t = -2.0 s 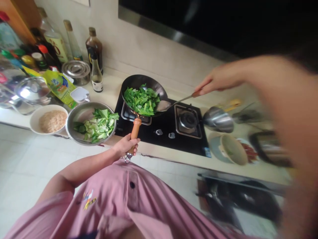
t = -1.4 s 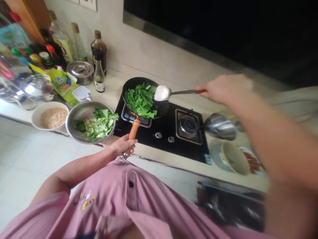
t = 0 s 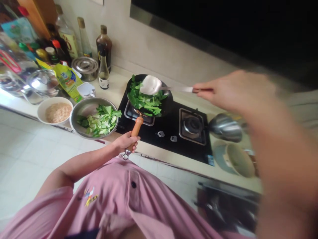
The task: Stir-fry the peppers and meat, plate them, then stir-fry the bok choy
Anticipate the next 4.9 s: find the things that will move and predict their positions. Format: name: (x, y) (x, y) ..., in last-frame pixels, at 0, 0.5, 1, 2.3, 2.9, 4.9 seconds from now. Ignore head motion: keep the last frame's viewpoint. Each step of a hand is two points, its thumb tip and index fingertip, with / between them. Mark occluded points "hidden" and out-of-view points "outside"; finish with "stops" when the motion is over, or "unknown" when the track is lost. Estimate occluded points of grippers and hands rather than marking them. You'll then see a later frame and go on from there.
metal spatula with wooden handle: hidden (191, 92) (177, 90) (174, 120) (159, 104) (169, 112)
wide stainless steel bowl: (94, 118) (94, 118) (94, 118) (94, 118) (96, 119) (129, 76)
left hand: (142, 137)/(136, 136) (142, 137)/(136, 136) (142, 137)/(136, 136) (106, 132)/(110, 138) (96, 140)/(97, 132) (127, 97)/(128, 90)

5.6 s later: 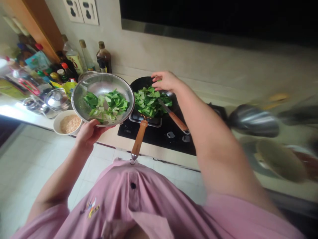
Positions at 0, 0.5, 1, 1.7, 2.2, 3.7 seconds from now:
metal spatula with wooden handle: (171, 114) (172, 115) (180, 107) (170, 109) (168, 115) (168, 115)
wide stainless steel bowl: (103, 99) (112, 81) (147, 51) (142, 41) (150, 50) (28, 137)
left hand: (102, 123)/(102, 110) (109, 106)/(105, 94) (131, 72)/(123, 57) (129, 70)/(119, 51) (131, 84)/(120, 63) (49, 163)/(49, 150)
right hand: (153, 88)/(150, 79) (166, 110)/(170, 98) (185, 122)/(186, 113) (176, 125)/(177, 116) (157, 89)/(153, 84) unknown

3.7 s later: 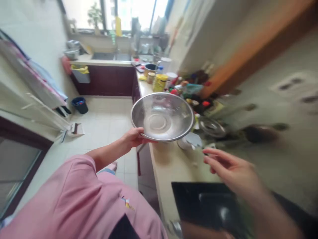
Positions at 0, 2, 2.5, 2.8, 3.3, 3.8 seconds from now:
wide stainless steel bowl: (162, 117) hidden (92, 47) hidden hidden hidden

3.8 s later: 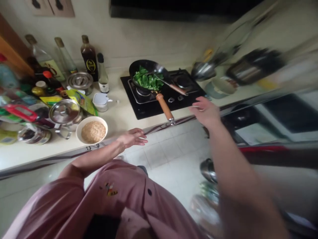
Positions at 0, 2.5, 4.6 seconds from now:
metal spatula with wooden handle: (170, 85) (182, 67) (171, 69)
left hand: (145, 132)/(143, 133) (176, 109)/(170, 111) (175, 109)/(169, 111)
right hand: (189, 104)/(195, 97) (192, 62)/(184, 63) (181, 65)/(174, 66)

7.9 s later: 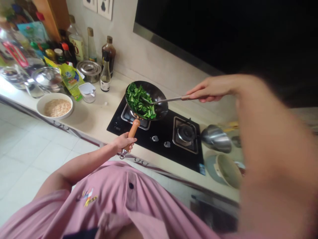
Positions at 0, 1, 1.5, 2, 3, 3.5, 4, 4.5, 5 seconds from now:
metal spatula with wooden handle: (170, 100) (159, 107) hidden hidden (169, 90) (165, 103) (170, 118) (174, 98) (157, 93)
right hand: (187, 97)/(184, 97) (174, 111)/(169, 110) unknown

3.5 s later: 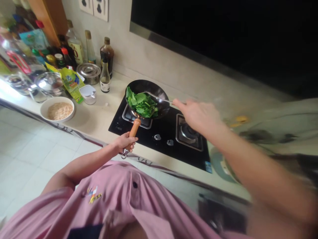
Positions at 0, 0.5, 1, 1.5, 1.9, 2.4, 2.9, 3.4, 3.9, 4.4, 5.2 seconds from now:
black wok with wooden handle: (147, 99) (147, 99) (145, 99) (145, 99) (145, 100) (137, 105) (135, 106) (135, 107) (133, 109) (134, 108) (146, 99)
metal spatula with wooden handle: (165, 101) (171, 117) (173, 96) (156, 92) (153, 84) (153, 116) stops
right hand: (184, 108)/(174, 104) (199, 131)/(186, 124) (200, 97)/(192, 95) (174, 92)/(165, 90) (170, 89)/(169, 84) (170, 127)/(172, 126) (159, 141)/(161, 140) (160, 142)/(162, 141) (161, 142)/(164, 142) (162, 144)/(163, 141) (166, 128)/(169, 124)

